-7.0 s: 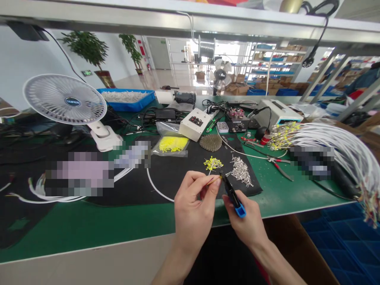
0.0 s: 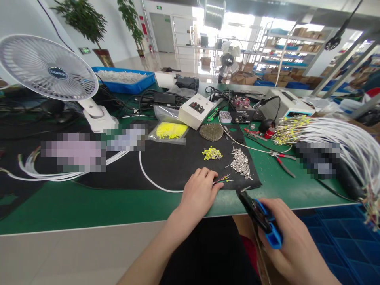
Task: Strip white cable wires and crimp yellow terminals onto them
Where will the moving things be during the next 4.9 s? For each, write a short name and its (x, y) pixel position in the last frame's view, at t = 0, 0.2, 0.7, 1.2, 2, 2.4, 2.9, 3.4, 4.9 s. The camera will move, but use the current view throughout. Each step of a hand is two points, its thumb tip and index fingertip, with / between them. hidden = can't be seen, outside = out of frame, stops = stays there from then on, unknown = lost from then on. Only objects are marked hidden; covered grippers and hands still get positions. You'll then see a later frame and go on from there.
blue-handled crimping tool: (261, 217) (265, 196) (260, 179) (262, 175) (249, 186) (243, 191) (233, 204) (229, 205) (263, 217)
white multi-wire cable: (168, 191) (169, 190) (172, 192) (171, 196) (160, 184) (160, 185) (159, 188) (159, 188) (163, 195)
yellow crimp terminal: (243, 192) (253, 167) (253, 149) (259, 142) (240, 158) (233, 163) (223, 179) (218, 179) (231, 168)
left hand: (221, 182)/(220, 180) (222, 178)/(222, 181) (227, 179)/(226, 178) (232, 181)/(234, 181) (227, 165)/(229, 161) (226, 167)/(229, 163) (215, 183)/(219, 183) (213, 185)/(214, 182) (224, 174)/(227, 171)
right hand: (263, 226)/(256, 205) (255, 203)/(255, 192) (247, 188)/(246, 194) (240, 184)/(241, 184) (235, 196)/(235, 200) (232, 197)/(236, 198) (232, 211)/(234, 183) (229, 211)/(229, 190) (263, 230)/(240, 216)

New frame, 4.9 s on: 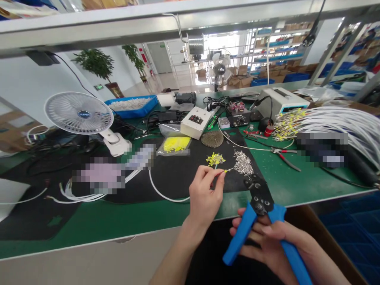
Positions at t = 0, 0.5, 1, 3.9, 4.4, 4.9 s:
blue-handled crimping tool: (263, 211) (273, 219) (270, 224) outside (277, 271) (267, 259)
white multi-wire cable: (172, 200) (181, 199) stops
yellow crimp terminal: hidden hidden (209, 162) (256, 227) (250, 234) (237, 221)
left hand: (224, 176)/(226, 173) (210, 169)/(212, 166) (205, 170)/(209, 163) (245, 228)/(248, 232) (240, 228)/(243, 232) (225, 214)/(231, 206)
right hand: (264, 223)/(242, 213) (281, 239)/(254, 221) (278, 236)/(257, 225) outside unknown

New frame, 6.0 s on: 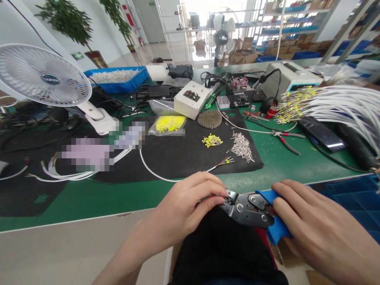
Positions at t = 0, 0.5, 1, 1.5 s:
blue-handled crimping tool: (261, 211) (260, 209) (266, 201) (269, 162)
yellow crimp terminal: (229, 198) (229, 199) (246, 161) (258, 132)
left hand: (220, 199)/(229, 199) (221, 200)/(231, 201) (222, 173)/(225, 175) (223, 157)/(225, 157)
right hand: (290, 219)/(275, 212) (290, 212)/(273, 208) (288, 211)/(277, 208) (257, 171)/(255, 171)

